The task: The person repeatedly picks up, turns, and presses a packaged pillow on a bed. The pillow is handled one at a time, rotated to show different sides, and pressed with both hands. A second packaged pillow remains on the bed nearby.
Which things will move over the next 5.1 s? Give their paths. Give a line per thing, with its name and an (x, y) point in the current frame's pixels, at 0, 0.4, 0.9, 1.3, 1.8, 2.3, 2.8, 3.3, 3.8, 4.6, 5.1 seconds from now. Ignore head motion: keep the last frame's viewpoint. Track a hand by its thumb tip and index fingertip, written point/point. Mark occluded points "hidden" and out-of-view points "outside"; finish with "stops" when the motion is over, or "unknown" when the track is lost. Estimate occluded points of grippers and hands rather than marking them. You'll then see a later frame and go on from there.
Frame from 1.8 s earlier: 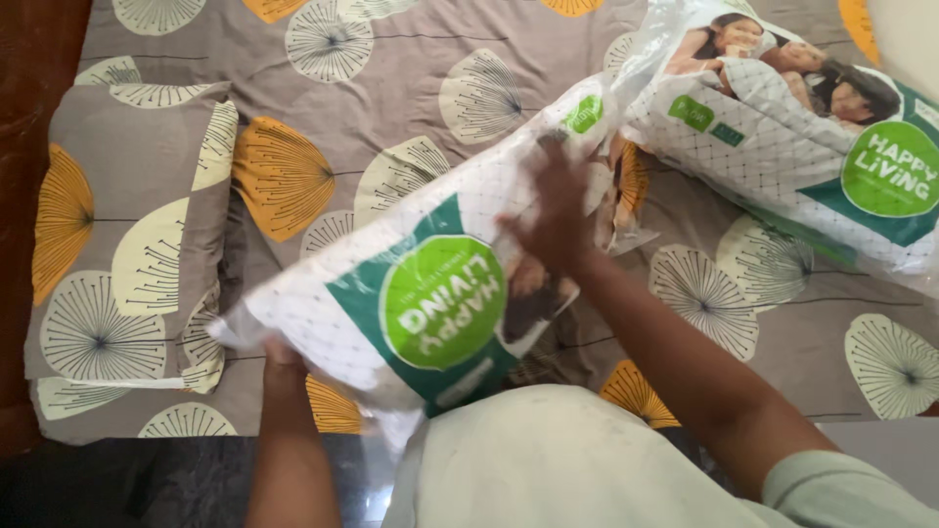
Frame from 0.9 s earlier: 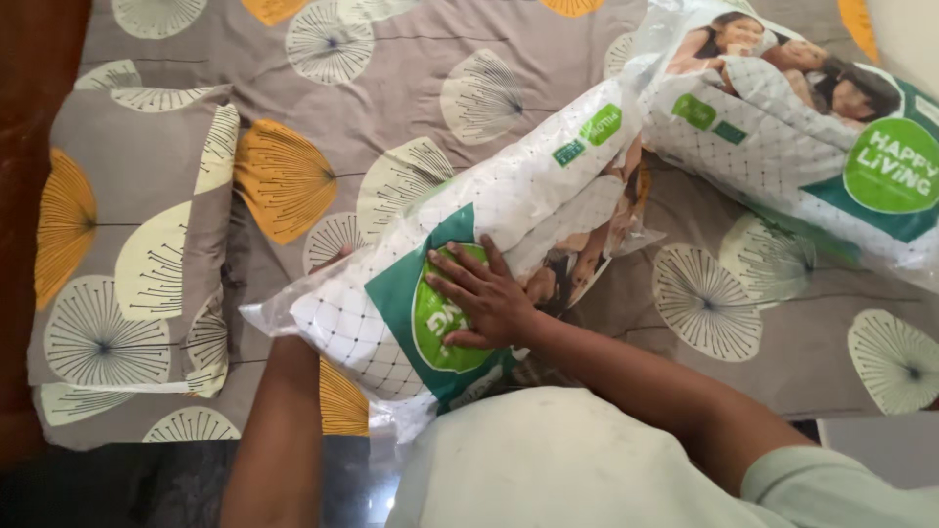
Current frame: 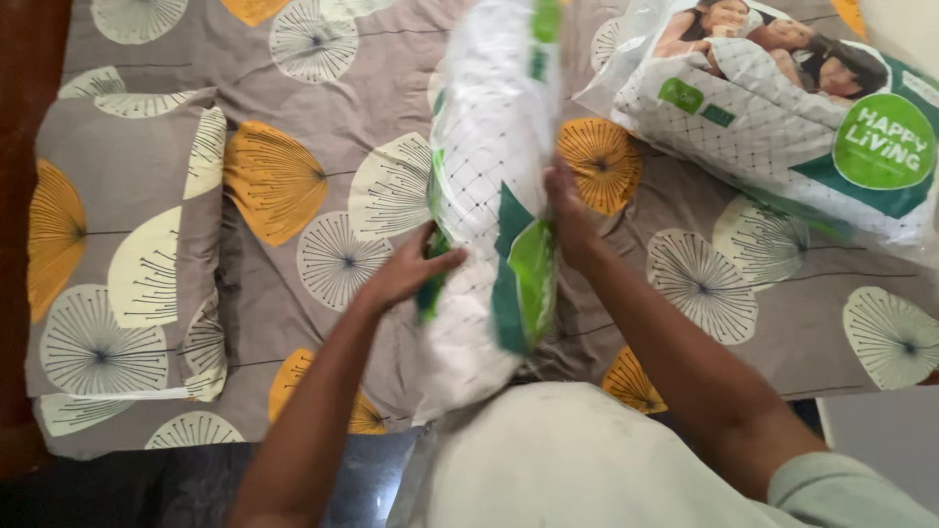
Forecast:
white pillow in green-printed plastic packaging: (491, 198) (499, 193) (486, 189) (480, 210) (480, 257) (466, 275) (493, 276) (466, 305) (458, 309) stops
left hand: (465, 256)/(443, 222) (412, 221)/(409, 224) (456, 198)/(439, 195) (530, 251)/(541, 244) (362, 248)/(382, 251) (342, 254)/(351, 255) (339, 239)/(328, 240) (299, 329)/(281, 310) (285, 334)/(329, 284) (262, 321)/(302, 286) (286, 348)/(335, 320)
right hand: (560, 170)/(547, 164) (574, 179)/(550, 181) (499, 202)/(516, 179) (536, 214)/(541, 174) (456, 187)/(462, 187) (403, 291)/(384, 196) (474, 288)/(440, 191) (371, 242)/(359, 236) (352, 231)/(353, 250) (353, 219)/(349, 227) (363, 205)/(352, 232)

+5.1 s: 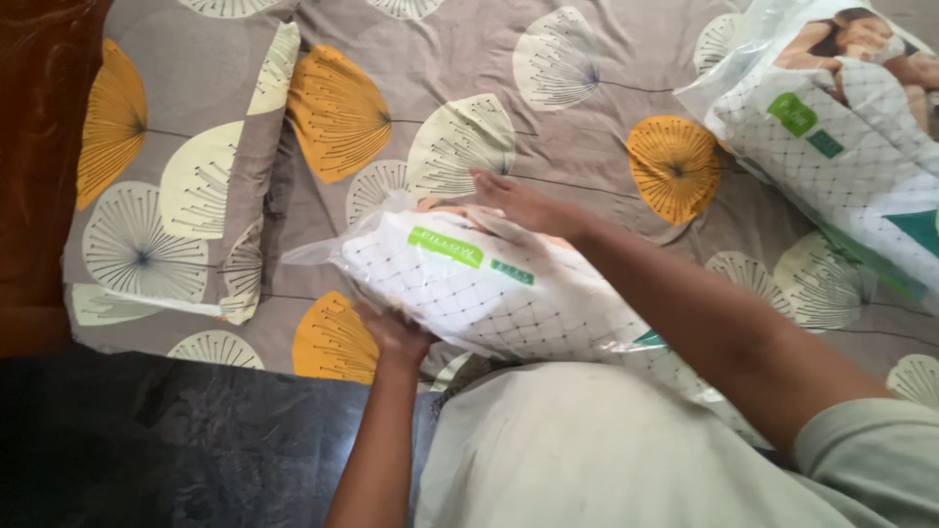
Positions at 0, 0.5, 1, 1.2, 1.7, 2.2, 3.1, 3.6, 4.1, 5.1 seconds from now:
white pillow in green-printed plastic packaging: (536, 296) (536, 295) (543, 295) (533, 291) (526, 198) (519, 197) (522, 201) (520, 196) (528, 191) (518, 195)
left hand: (355, 304)/(402, 284) (394, 272)/(433, 253) (341, 266)/(371, 238) (428, 272)/(467, 259) (461, 178)/(513, 160) (479, 214)/(527, 199) (497, 225)/(532, 221) (480, 239)/(519, 234) (491, 221)/(530, 215) (470, 221)/(513, 208)
right hand: (477, 179)/(451, 202) (511, 233)/(512, 214) (577, 244)/(575, 237) (559, 226)/(549, 217) (525, 139)/(531, 94) (535, 168)/(551, 139) (593, 194)/(579, 179) (634, 187)/(614, 200) (626, 210)/(599, 214) (664, 192)/(646, 189)

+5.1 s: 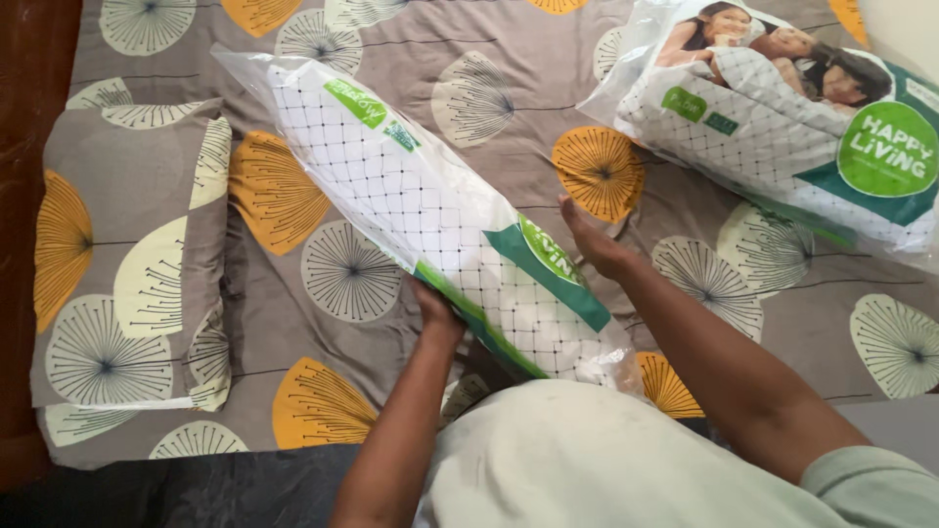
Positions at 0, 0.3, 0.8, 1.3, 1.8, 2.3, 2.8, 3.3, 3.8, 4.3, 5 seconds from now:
white pillow in green-printed plastic packaging: (448, 235) (445, 234) (438, 230) (409, 180) (403, 158) (366, 150) (360, 128) (363, 124) (361, 176) (429, 193) (486, 205)
left hand: (408, 269)/(448, 247) (396, 260)/(431, 232) (388, 251)/(426, 233) (361, 250)/(390, 210) unknown
right hand: (574, 204)/(566, 203) (535, 216)/(518, 220) (485, 219)/(498, 209) (530, 128)/(501, 154) (503, 133)/(476, 97) (486, 126)/(456, 93) (493, 36)/(459, 7) (431, 65)/(399, 33) (435, 130)/(423, 93) (478, 137)/(472, 108) (493, 175)/(504, 150)

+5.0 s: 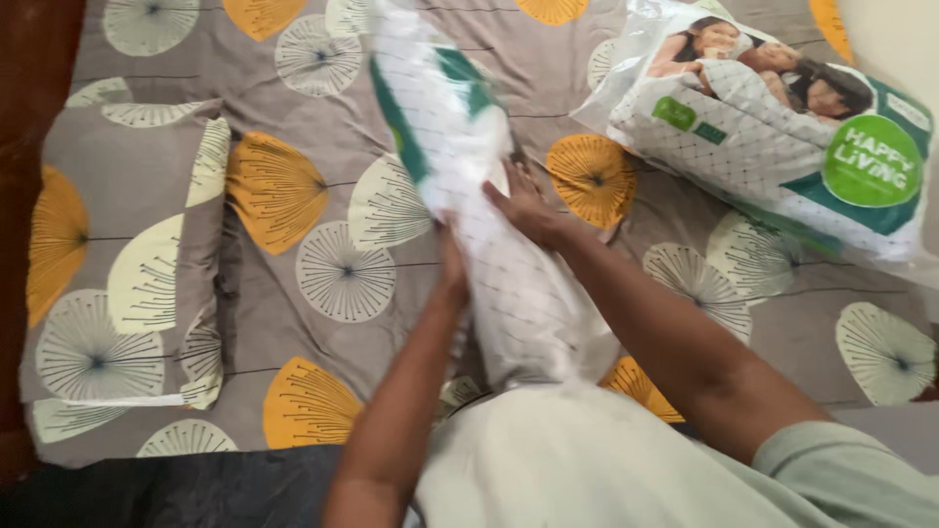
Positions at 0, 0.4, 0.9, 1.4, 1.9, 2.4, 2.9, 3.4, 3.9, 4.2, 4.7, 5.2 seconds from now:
white pillow in green-printed plastic packaging: (484, 213) (486, 214) (486, 217) (401, 195) (362, 212) (347, 201) (393, 114) (421, 84) (429, 103) (436, 90) (424, 78) (426, 84)
left hand: (443, 212)/(455, 200) (457, 222)/(455, 223) (448, 261)/(499, 260) (383, 236)/(426, 206) (351, 240)/(393, 213) (311, 206)/(358, 181) (257, 82)/(274, 54) (286, 11)/outside (312, 29)/outside (264, 1)/outside outside (329, 82)/(367, 53)
right hand: (491, 182)/(503, 160) (514, 201)/(524, 188) (540, 207)/(525, 199) (446, 206)/(436, 140) (359, 209)/(357, 162) (341, 185)/(341, 120) outside outside outside outside outside (516, 17)/(492, 3)

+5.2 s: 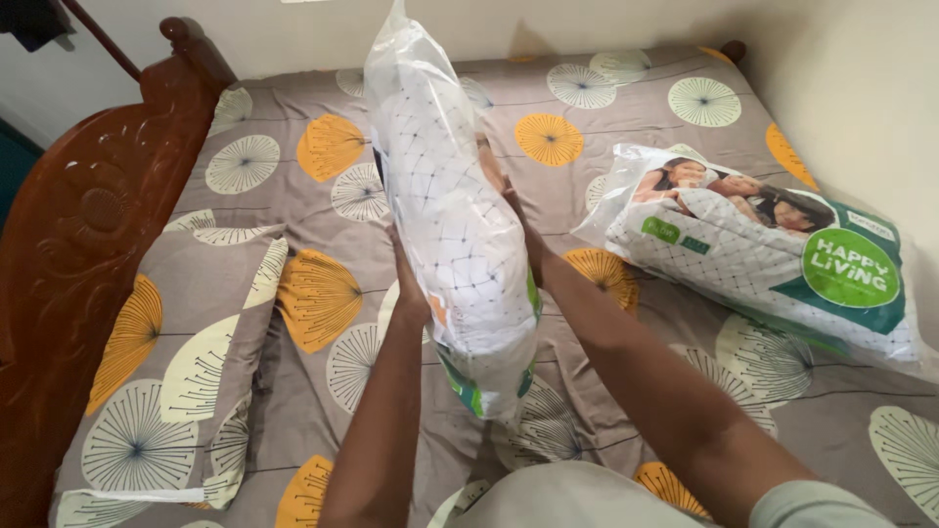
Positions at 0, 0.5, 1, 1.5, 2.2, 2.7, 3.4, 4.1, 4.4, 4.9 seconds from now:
white pillow in green-printed plastic packaging: (458, 232) (460, 232) (470, 237) (466, 235) (484, 216) (482, 237) (472, 233) (508, 315) (493, 311) (485, 324)
left hand: (387, 231)/(415, 213) (388, 258)/(411, 237) (372, 230)/(381, 210) (386, 235)/(396, 216) (407, 253)/(406, 224) (402, 269)/(432, 256) (396, 248)/(430, 232) (503, 324)/(493, 326) (460, 328)/(481, 327) (438, 315)/(451, 326)
right hand: (521, 187)/(506, 180) (546, 202)/(516, 196) (551, 188)/(508, 184) (535, 202)/(502, 204) (542, 201)/(514, 200) (542, 209)/(507, 209) (519, 201)/(495, 209) (558, 273)/(541, 270) (541, 306)/(532, 308) (532, 288)/(519, 300)

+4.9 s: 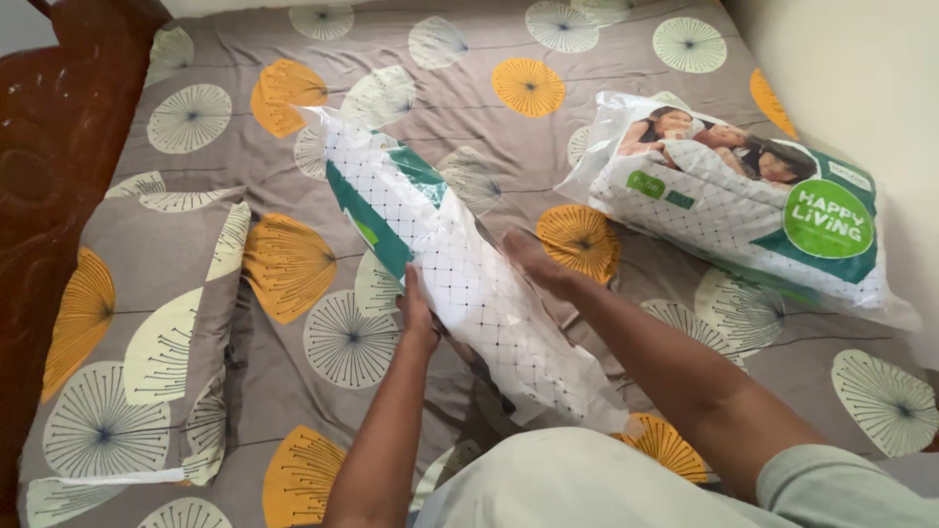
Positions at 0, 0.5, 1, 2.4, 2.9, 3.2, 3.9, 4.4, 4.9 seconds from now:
white pillow in green-printed plastic packaging: (458, 271) (466, 280) (494, 293) (482, 316) (506, 328) (500, 346) (483, 356) (485, 351) (507, 355)
left hand: (408, 263)/(422, 272) (411, 274)/(451, 272) (413, 311)/(473, 300) (391, 297)/(419, 288) (390, 360)/(435, 346) (389, 335)/(431, 309) (309, 353)/(337, 314) (332, 322)/(327, 313) (337, 328)/(360, 333)
right hand: (508, 233)/(493, 244) (490, 261)/(489, 248) (540, 231)/(535, 238) (452, 279)/(465, 277) (463, 285)/(467, 278) (438, 312)/(444, 282) (394, 299)/(399, 260) (376, 355)/(372, 312) (419, 303)/(420, 278)

